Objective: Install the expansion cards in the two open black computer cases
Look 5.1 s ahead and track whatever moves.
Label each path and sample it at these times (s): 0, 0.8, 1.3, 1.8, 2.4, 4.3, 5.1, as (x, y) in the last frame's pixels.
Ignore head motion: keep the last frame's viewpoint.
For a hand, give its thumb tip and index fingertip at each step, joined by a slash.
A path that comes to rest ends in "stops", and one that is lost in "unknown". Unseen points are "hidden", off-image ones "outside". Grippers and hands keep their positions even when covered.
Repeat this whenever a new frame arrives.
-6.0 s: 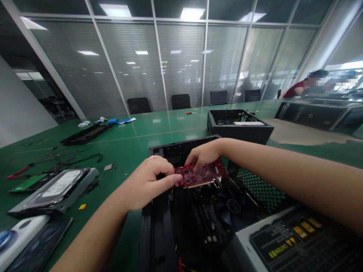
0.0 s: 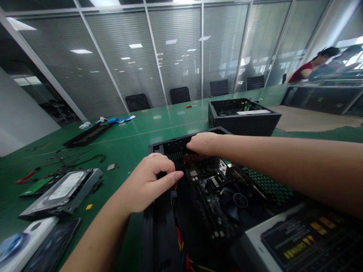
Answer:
red expansion card: (197, 159) (191, 163) (159, 135) (155, 119) (155, 118) (155, 118) hidden
black computer case with black fan: (225, 206) (211, 214) (161, 163) (146, 132) (149, 130) stops
black computer case with blue fan: (242, 118) (242, 118) (242, 118) (242, 118) (237, 123) (232, 220) (232, 225)
left hand: (182, 174)/(168, 187) (180, 181)/(164, 188) (126, 151)/(128, 155) (144, 167)/(142, 166) (148, 165)/(144, 167) (160, 154)/(164, 145) (158, 154)/(165, 145)
right hand: (197, 152)/(193, 152) outside/(238, 254) (168, 174)/(156, 147) (148, 134)/(140, 123) (217, 121)/(227, 120) (201, 160)/(197, 154) unknown

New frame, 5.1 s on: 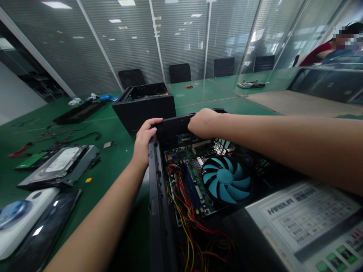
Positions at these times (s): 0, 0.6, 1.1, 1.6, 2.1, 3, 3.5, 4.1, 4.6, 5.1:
blue expansion card: (195, 145) (195, 149) (196, 155) (196, 156) (196, 155) (191, 136) stops

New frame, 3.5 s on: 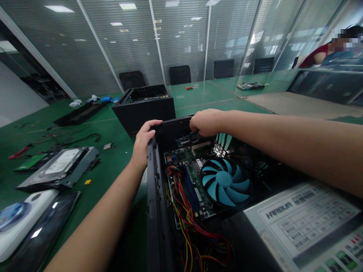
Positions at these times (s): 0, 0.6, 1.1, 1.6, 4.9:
black computer case with blue fan: (231, 194) (233, 193) (232, 193) (232, 194) (229, 137)
blue expansion card: (192, 139) (191, 139) (191, 140) (191, 139) (204, 111)
right hand: (201, 132)/(194, 133) (199, 134)/(196, 132) (198, 135)/(194, 132) (197, 135)/(193, 132) (211, 167)/(213, 147)

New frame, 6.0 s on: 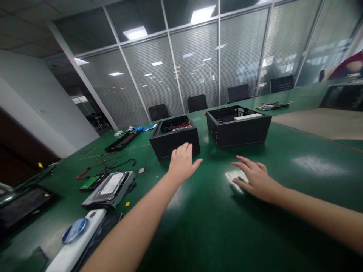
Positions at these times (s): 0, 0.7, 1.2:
red expansion card: (181, 127) (179, 129) (188, 150)
black computer case with black fan: (175, 138) (175, 141) (188, 172)
left hand: (201, 160)/(193, 146) (184, 140)/(171, 137) (200, 180)/(183, 171)
right hand: (235, 178)/(232, 163) (241, 180)/(240, 176) (246, 169)/(246, 169)

